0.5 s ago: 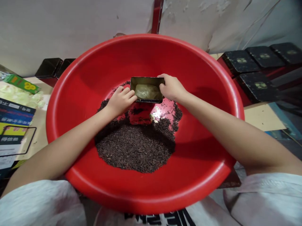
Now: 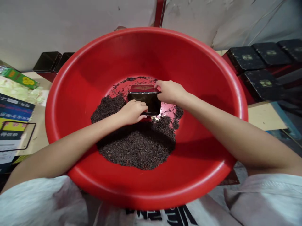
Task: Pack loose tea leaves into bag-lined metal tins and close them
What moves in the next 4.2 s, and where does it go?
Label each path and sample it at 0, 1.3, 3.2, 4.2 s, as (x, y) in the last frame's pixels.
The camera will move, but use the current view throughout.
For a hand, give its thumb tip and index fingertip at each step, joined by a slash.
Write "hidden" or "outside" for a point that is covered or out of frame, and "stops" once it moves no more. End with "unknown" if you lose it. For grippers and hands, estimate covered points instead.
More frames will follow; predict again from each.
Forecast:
left hand: (145, 116)/(143, 114) (128, 87)/(130, 88) (120, 65)/(119, 77) (126, 72)/(121, 78)
right hand: (160, 95)/(155, 90) (166, 87)/(162, 87) (145, 86)/(148, 86) (163, 82)/(159, 74)

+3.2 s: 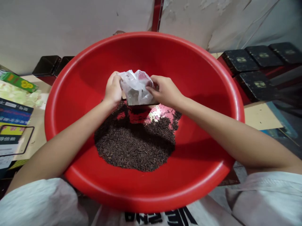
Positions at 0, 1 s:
left hand: (119, 69)/(119, 80) (125, 76)/(121, 82)
right hand: (144, 89)/(147, 89) (162, 85)/(157, 77)

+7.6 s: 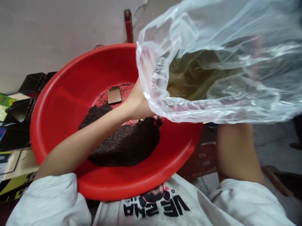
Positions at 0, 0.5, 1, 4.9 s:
red and black metal tea tin: hidden outside (291, 132) (112, 88)

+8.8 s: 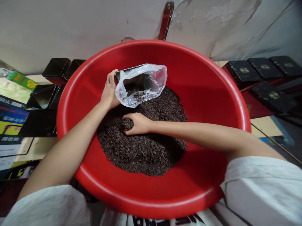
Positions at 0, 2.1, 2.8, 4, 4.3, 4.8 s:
right hand: (125, 132)/(121, 121) (135, 107)/(134, 99) (149, 90)/(148, 96) (137, 119)/(141, 104) (137, 123)/(137, 107) (145, 117)/(146, 116)

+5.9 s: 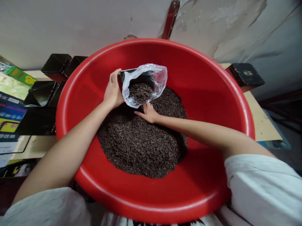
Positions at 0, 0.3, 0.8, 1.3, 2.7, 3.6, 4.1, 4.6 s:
clear plastic liner bag: (144, 84) (145, 84) (143, 83) (144, 80) hidden hidden (140, 82) (118, 56)
right hand: (134, 114)/(141, 103) (137, 100)/(140, 93) (142, 120)/(143, 107) unknown

